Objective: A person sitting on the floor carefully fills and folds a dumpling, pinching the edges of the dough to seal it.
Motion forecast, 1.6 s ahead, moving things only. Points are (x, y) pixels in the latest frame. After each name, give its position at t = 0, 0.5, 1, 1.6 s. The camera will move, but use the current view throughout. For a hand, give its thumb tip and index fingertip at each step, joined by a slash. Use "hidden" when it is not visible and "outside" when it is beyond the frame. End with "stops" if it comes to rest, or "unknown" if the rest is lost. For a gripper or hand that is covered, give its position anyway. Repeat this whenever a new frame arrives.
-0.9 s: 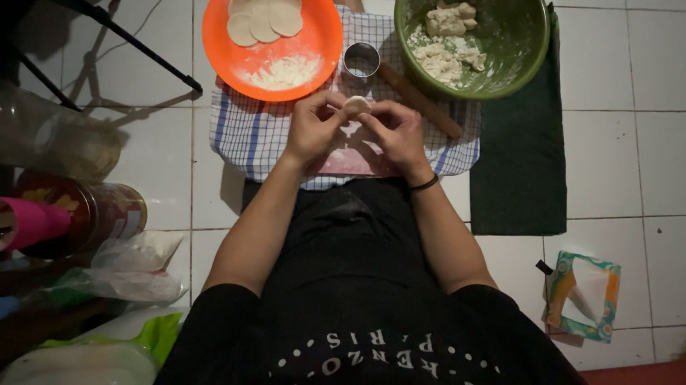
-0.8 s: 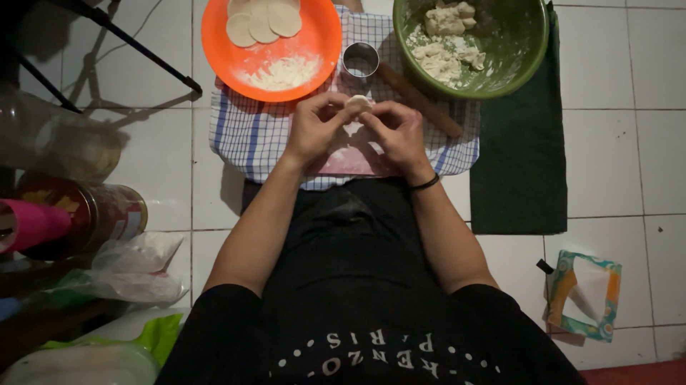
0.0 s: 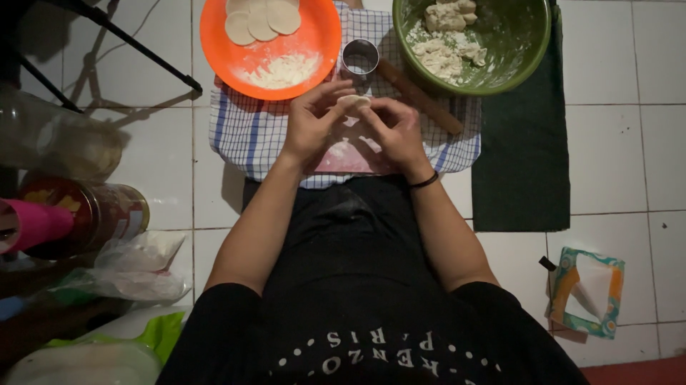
left hand: (356, 100)/(351, 80) (353, 97)/(352, 87) (360, 105)/(365, 98) (348, 99)/(357, 84)
right hand: (360, 112)/(360, 108) (353, 121)/(356, 118) (347, 130)/(352, 125) (355, 118)/(356, 118)

